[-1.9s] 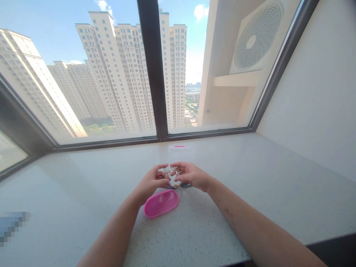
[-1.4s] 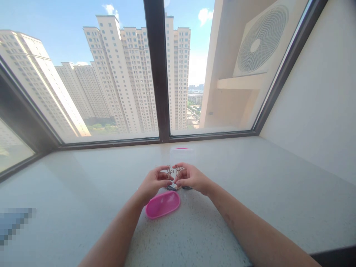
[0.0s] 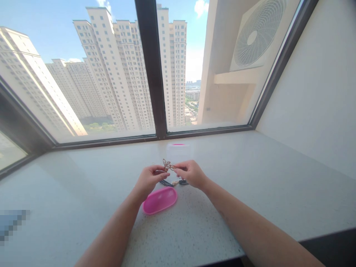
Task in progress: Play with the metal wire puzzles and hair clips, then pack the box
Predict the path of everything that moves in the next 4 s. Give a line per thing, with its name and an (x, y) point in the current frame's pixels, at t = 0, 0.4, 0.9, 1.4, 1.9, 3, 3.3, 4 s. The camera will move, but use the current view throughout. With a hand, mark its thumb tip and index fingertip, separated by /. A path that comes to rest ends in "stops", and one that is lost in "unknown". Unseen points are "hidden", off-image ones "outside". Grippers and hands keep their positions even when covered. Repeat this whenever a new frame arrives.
gold wire bunny hair clip: (166, 165) (165, 166) (161, 162) (160, 160) (162, 163) (164, 166) stops
gold wire bunny hair clip: (171, 167) (169, 169) (176, 158) (176, 162) (176, 163) (177, 166) (175, 166) (173, 169)
left hand: (170, 174)/(168, 171) (171, 174)/(170, 170) (165, 170)/(163, 167) (163, 166)/(163, 165) (167, 169)/(165, 168) (166, 173)/(166, 172) (167, 172)/(166, 170) (168, 171)/(167, 173)
right hand: (175, 170)/(171, 171) (173, 174)/(169, 176) (180, 159)/(177, 159) (179, 163)/(178, 166) (174, 166)/(176, 169) (175, 168)/(177, 166) (175, 170)/(175, 168) (173, 174)/(173, 169)

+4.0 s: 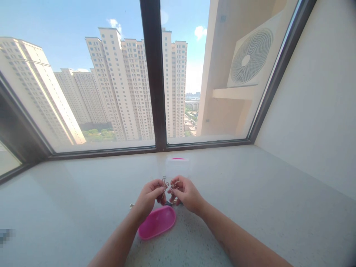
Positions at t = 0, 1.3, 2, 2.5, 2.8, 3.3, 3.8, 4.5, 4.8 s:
left hand: (167, 188)/(166, 191) (165, 186)/(165, 184) (169, 191)/(165, 176) (168, 190)/(164, 171) (169, 192)/(165, 172) stops
right hand: (172, 191)/(172, 186) (171, 194)/(170, 180) (169, 198)/(169, 180) (170, 198)/(169, 177) (171, 200)/(169, 176) (171, 201)/(168, 176) (172, 199)/(169, 175) (174, 199)/(169, 177) (174, 200)/(169, 179)

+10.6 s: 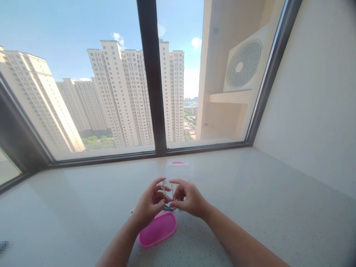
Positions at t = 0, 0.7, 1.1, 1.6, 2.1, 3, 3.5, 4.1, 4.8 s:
right hand: (171, 209)/(170, 184) (170, 209)/(168, 184) (170, 209)/(168, 183) (170, 209)/(168, 184) (168, 212)/(167, 184) (170, 205)/(169, 181) (173, 202)/(171, 182) (171, 206)/(169, 185) (172, 209)/(170, 190)

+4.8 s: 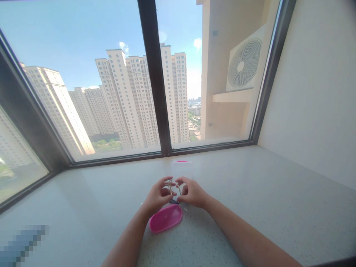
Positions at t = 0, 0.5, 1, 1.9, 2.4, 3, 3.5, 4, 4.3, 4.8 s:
right hand: (178, 202)/(176, 185) (179, 199)/(176, 184) (178, 200)/(177, 182) (178, 200)/(176, 181) (179, 197)/(176, 179) (180, 194)/(178, 176) stops

